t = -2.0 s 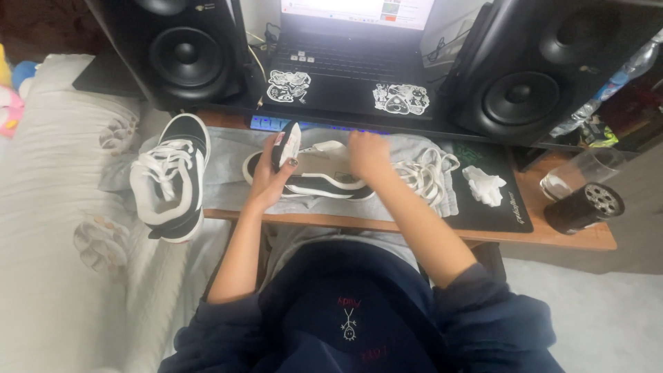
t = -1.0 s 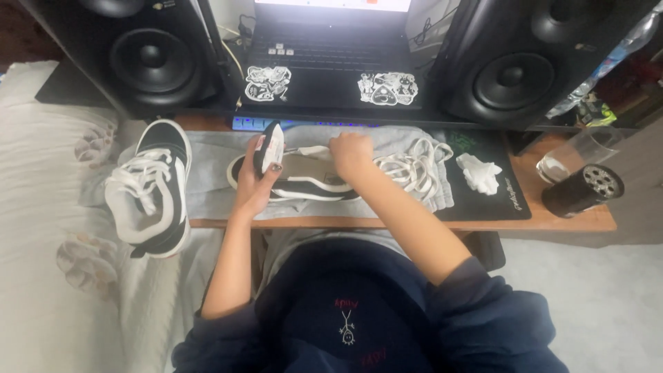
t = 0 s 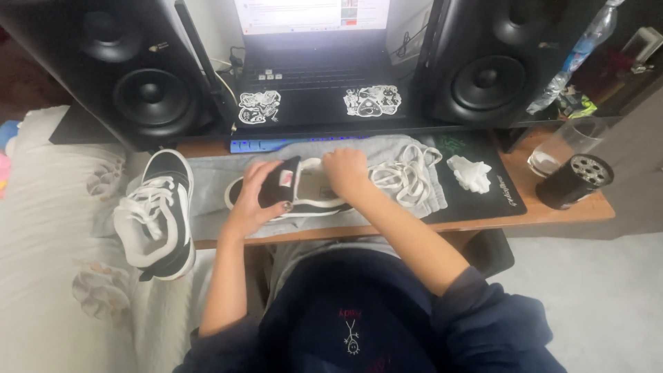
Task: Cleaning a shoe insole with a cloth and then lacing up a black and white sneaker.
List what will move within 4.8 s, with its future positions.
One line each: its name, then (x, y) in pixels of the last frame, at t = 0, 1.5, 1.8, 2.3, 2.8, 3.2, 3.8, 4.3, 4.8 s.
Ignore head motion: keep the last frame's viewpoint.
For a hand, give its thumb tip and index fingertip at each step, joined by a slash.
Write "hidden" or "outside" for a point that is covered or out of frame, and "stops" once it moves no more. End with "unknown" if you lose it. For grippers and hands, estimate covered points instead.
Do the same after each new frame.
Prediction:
black and white sneaker: (290, 190) (289, 196) (289, 203) (312, 202) (282, 197) (286, 191) stops
white shoelace: (405, 176) (405, 176) (405, 176) (405, 176) (405, 176) (390, 179) (384, 176) (388, 174) (383, 181)
left hand: (293, 208)/(281, 164) (314, 207)/(287, 178) (306, 207)/(294, 155) (303, 204)/(288, 184) (264, 185)/(251, 195) (264, 178)/(250, 187) (294, 179)/(289, 178) (309, 175)/(297, 179) (308, 176)/(293, 178)
right hand: (339, 168)/(337, 166) (308, 227)/(309, 192) (331, 205)/(308, 194) (304, 170)/(316, 165) (293, 155)/(282, 147) (390, 167)/(385, 157) (385, 156)/(382, 150) (395, 147)/(389, 141) (408, 155)/(399, 148)

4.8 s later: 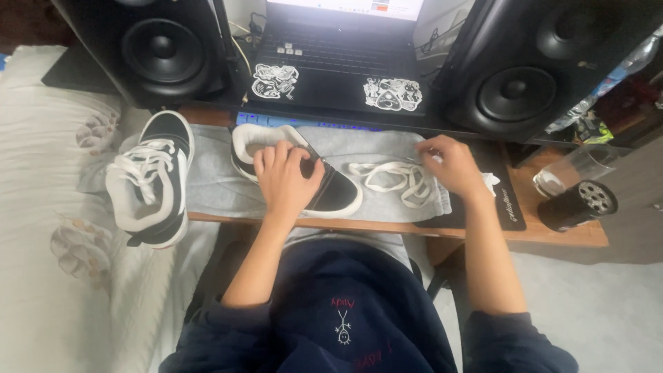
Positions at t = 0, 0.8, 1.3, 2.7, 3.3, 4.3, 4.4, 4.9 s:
white shoelace: (399, 179) (421, 177) (414, 174) (408, 185) (411, 186) (397, 180) (397, 179) (390, 181)
left hand: (321, 162)/(305, 162) (315, 169)/(312, 168) (315, 170)/(313, 168) (316, 173)/(316, 167) (319, 171)/(319, 167) (291, 150)/(295, 158) (290, 150)/(294, 158) (294, 169)/(296, 164)
right hand: (425, 157)/(416, 148) (349, 159)/(343, 156) (335, 166)/(332, 160) (331, 172)/(322, 159) (337, 170)/(330, 159) (452, 162)/(457, 154) (445, 169)/(451, 167) (420, 171)/(406, 164)

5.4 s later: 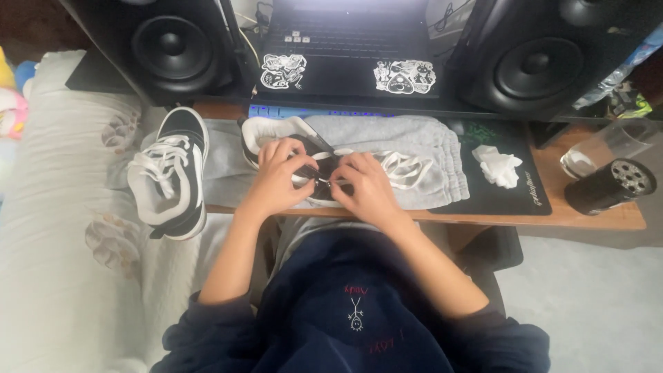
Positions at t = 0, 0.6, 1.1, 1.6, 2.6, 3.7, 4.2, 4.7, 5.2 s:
left hand: (313, 185)/(314, 170) (312, 184)/(315, 172) (311, 183)/(314, 173) (315, 184)/(316, 176) (320, 179)/(318, 176) (316, 164)/(308, 176) (325, 173)/(316, 176) (327, 174)/(315, 176) (313, 164)/(312, 167)

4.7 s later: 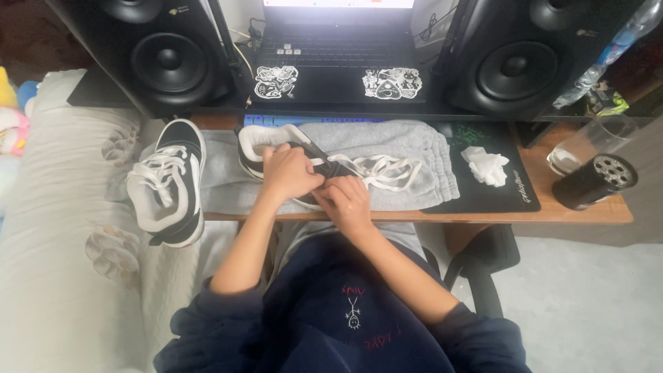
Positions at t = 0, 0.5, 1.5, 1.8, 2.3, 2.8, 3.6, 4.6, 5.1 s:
white shoelace: (385, 171) (384, 170) (387, 171) (387, 171) (387, 171) (387, 171) (332, 166) (367, 171) (358, 169)
left hand: (321, 179)/(310, 181) (307, 169)/(306, 173) (296, 153)/(297, 155) (295, 153)/(297, 156) (305, 158)/(298, 155) (311, 159)/(310, 159) (268, 121)/(269, 126) (318, 185)/(324, 154) (320, 169)/(320, 168)
right hand: (317, 190)/(323, 195) (315, 192)/(320, 181) (318, 158)/(319, 156) (309, 168)/(311, 163) (311, 167)/(310, 162) (313, 169)/(313, 164) (310, 189)/(329, 154) (325, 160)/(319, 164) (327, 160)/(315, 155)

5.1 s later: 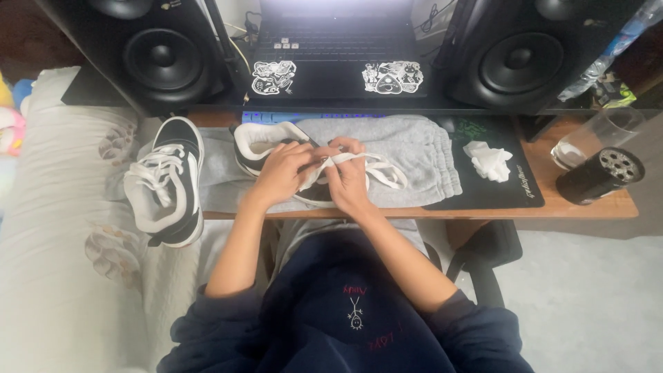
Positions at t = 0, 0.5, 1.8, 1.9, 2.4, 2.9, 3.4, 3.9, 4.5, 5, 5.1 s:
white shoelace: (357, 166) (312, 153) (312, 175) (311, 174) (287, 152) (307, 169) (319, 183) (305, 178) (293, 162) (290, 158) (287, 158)
left hand: (319, 166)/(319, 166) (295, 136)/(300, 141) (300, 155)/(319, 148) (301, 151)/(318, 146) (268, 119)/(283, 120) (317, 163)/(320, 137) (312, 171)/(322, 157) (295, 145)/(310, 138) (278, 126)/(284, 119) (275, 123)/(279, 116) (272, 120)/(275, 113)
right hand: (325, 158)/(313, 152) (307, 168)/(316, 140) (312, 167)/(315, 162) (309, 168)/(314, 161) (309, 168)/(315, 146) (315, 166)/(314, 161) (314, 164)/(316, 164) (308, 165)/(316, 147) (311, 169)/(318, 143) (326, 166)/(326, 155) (326, 165)/(329, 160)

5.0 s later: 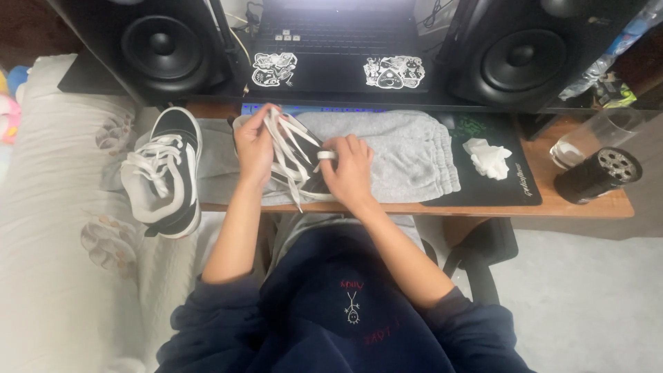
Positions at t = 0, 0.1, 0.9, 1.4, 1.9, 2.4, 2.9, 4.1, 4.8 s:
white shoelace: (290, 151) (287, 150) (266, 124) (285, 140) (287, 164) (288, 162) (277, 153) (259, 142) (251, 143)
left hand: (276, 115)/(280, 108) (273, 112)/(276, 105) (251, 76)/(253, 72) (294, 98)/(296, 88) (318, 146)/(319, 130) (306, 141)/(305, 132) (281, 113)/(282, 115) (232, 107)/(248, 82) (313, 146)/(311, 145)
right hand: (326, 160)/(326, 149) (326, 159)/(329, 153) (357, 145)/(365, 139) (298, 138)/(300, 135) (299, 125)/(297, 126) (310, 140)/(311, 117) (316, 196)/(330, 143) (324, 151)/(318, 151) (320, 154)/(324, 151)

